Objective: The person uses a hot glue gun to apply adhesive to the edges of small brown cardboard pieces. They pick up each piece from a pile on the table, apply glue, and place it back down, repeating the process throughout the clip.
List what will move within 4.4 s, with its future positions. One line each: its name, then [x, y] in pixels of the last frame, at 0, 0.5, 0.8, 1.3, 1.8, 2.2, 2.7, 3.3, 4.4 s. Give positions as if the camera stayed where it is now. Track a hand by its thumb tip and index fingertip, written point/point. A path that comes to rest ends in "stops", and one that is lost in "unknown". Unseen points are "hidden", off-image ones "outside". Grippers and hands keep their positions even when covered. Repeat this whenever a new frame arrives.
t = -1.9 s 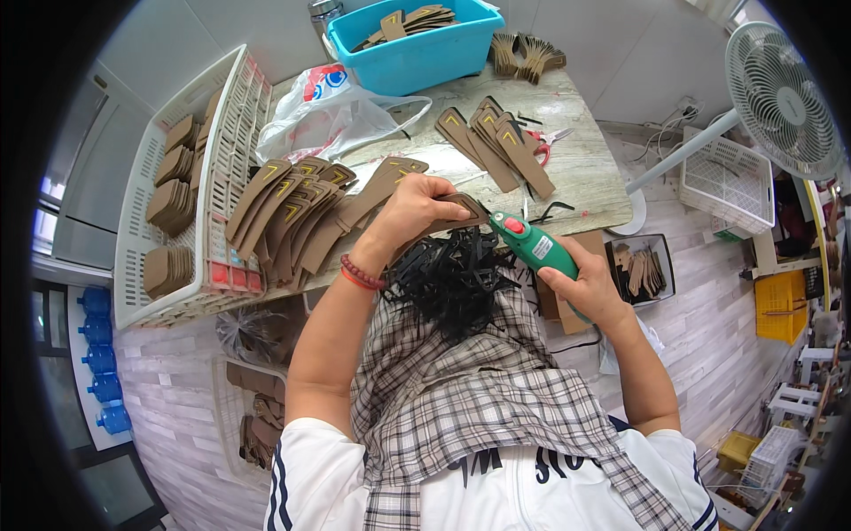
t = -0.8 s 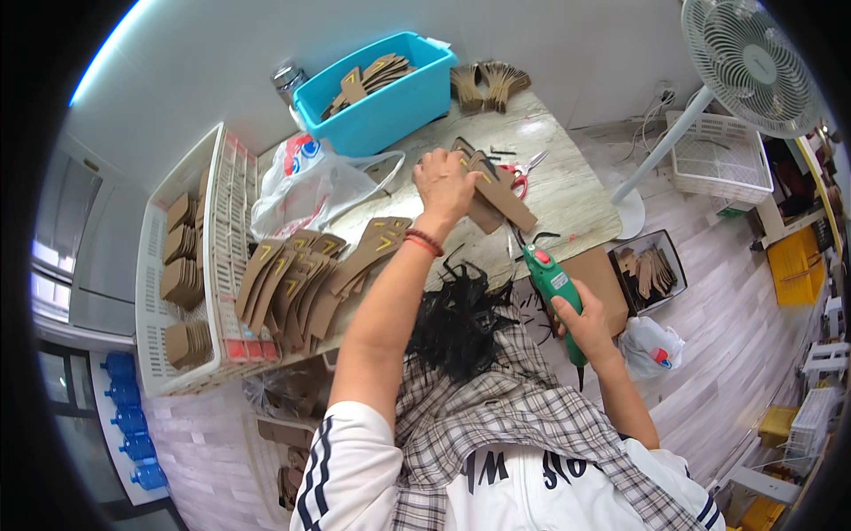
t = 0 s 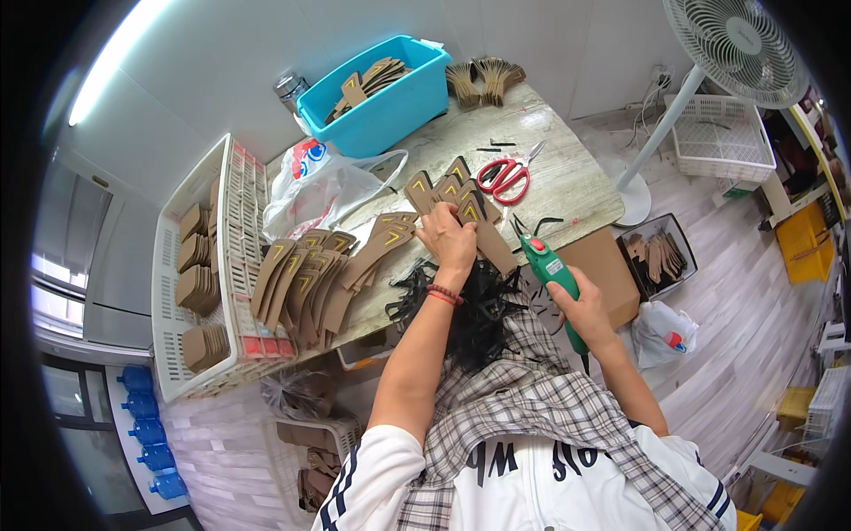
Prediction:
green electric cutting tool: [552, 272] [534, 265] [530, 265] [515, 265] [510, 261] [513, 259] [508, 272] [511, 266] [514, 288]
brown piece with yellow chevron: [487, 235] [477, 228] [472, 233] [455, 236] [459, 250] [471, 267] [449, 260] [468, 277] [421, 269]
left hand: [474, 224]/[456, 212] [460, 211]/[461, 212] [456, 213]/[454, 213] [445, 220]/[446, 219] [450, 231]/[451, 233] [457, 245]/[460, 243] [436, 234]/[436, 235] [456, 251]/[459, 247] [423, 261]/[426, 257]
right hand: [550, 287]/[555, 273] [533, 285]/[542, 262] [528, 287]/[538, 262] [511, 287]/[522, 260] [506, 285]/[515, 253] [510, 282]/[517, 253] [506, 297]/[516, 267] [508, 291]/[516, 261] [521, 318]/[524, 280]

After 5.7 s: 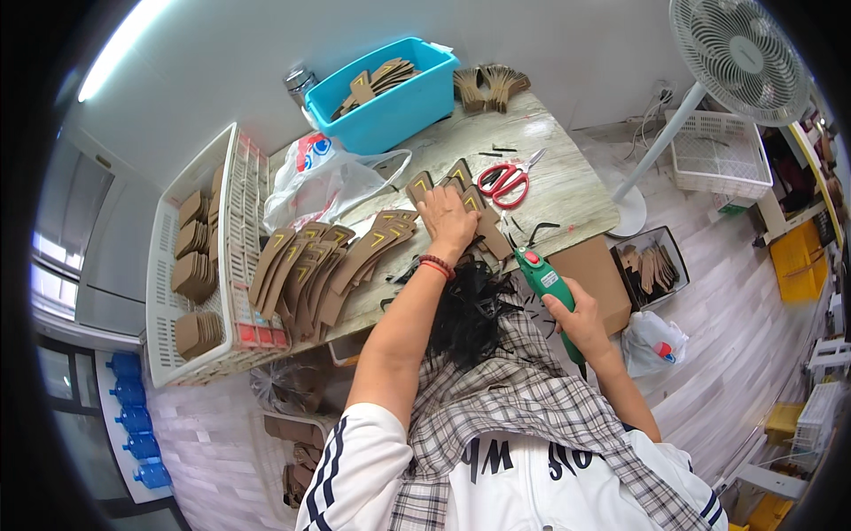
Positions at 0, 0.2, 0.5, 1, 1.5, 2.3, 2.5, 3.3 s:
green electric cutting tool: [548, 283] [549, 275] [538, 262] [509, 262] [518, 257] [524, 261] [526, 260] [532, 270]
brown piece with yellow chevron: [488, 227] [489, 231] [480, 222] [449, 237] [470, 258] [477, 259] [483, 268] [441, 250]
left hand: [474, 210]/[457, 199] [465, 213]/[460, 202] [461, 207]/[455, 202] [439, 209]/[438, 209] [465, 227]/[464, 229] [471, 229]/[470, 228] [476, 233]/[475, 233] [453, 237]/[453, 233]
right hand: [546, 299]/[551, 284] [548, 291]/[552, 277] [535, 280]/[543, 264] [505, 287]/[518, 261] [513, 278]/[523, 251] [520, 283]/[530, 257] [522, 281]/[531, 256] [536, 295]/[538, 265]

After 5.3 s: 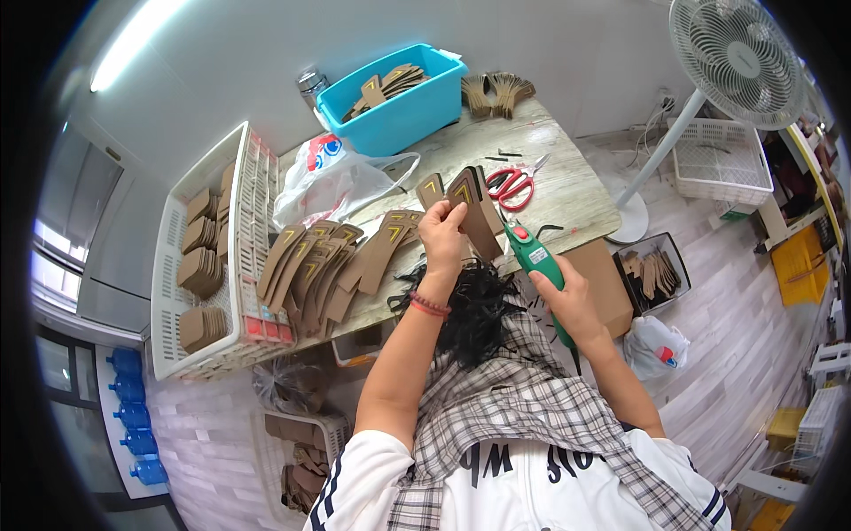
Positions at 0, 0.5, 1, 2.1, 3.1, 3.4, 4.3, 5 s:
green electric cutting tool: [539, 260] [521, 256] [526, 249] [532, 268] [540, 268] [547, 273] [539, 271] [530, 260]
brown piece with yellow chevron: [476, 218] [472, 225] [491, 245] [445, 237] [382, 249] [372, 252] stops
left hand: [462, 206]/[461, 205] [460, 209]/[457, 209] [479, 226]/[479, 228] [441, 231]/[445, 228] [393, 228]/[386, 225] [455, 214]/[444, 192] [460, 214]/[448, 198] [461, 205]/[461, 202]
right hand: [534, 276]/[541, 263] [516, 275]/[524, 258] [524, 269]/[530, 249] [534, 295]/[539, 264] [543, 290]/[546, 269] [547, 290]/[551, 274] [540, 288]/[545, 275] [527, 276]/[534, 261]

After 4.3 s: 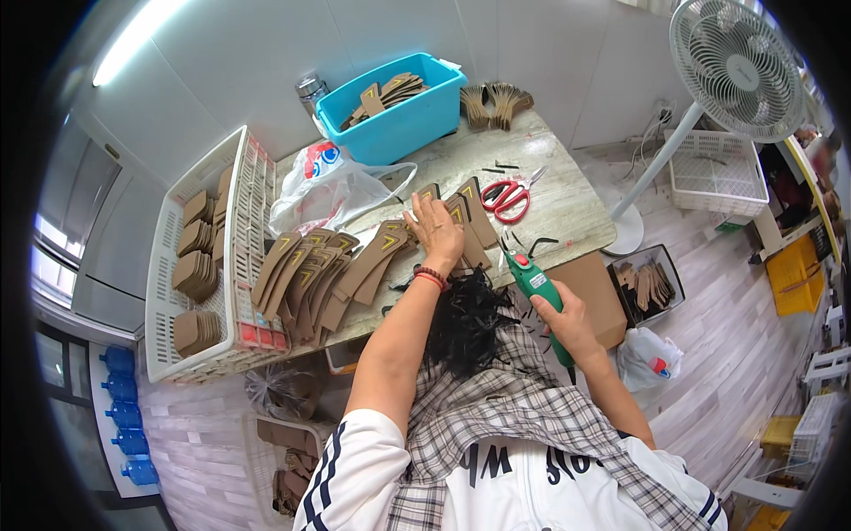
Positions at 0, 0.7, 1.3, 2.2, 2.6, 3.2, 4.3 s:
brown piece with yellow chevron: hidden [475, 232] [491, 257] [457, 246] [454, 250] [448, 260] [376, 256]
left hand: [456, 224]/[445, 208] [458, 216]/[458, 213] [476, 234]/[475, 234] [451, 241]/[454, 239] [450, 244]/[448, 241] [450, 252]/[449, 255] [383, 228]/[378, 223]
right hand: [535, 300]/[540, 287] [522, 288]/[529, 273] [522, 288]/[529, 267] [533, 300]/[539, 272] [537, 306]/[540, 277] [526, 307]/[530, 278] [529, 296]/[533, 278]

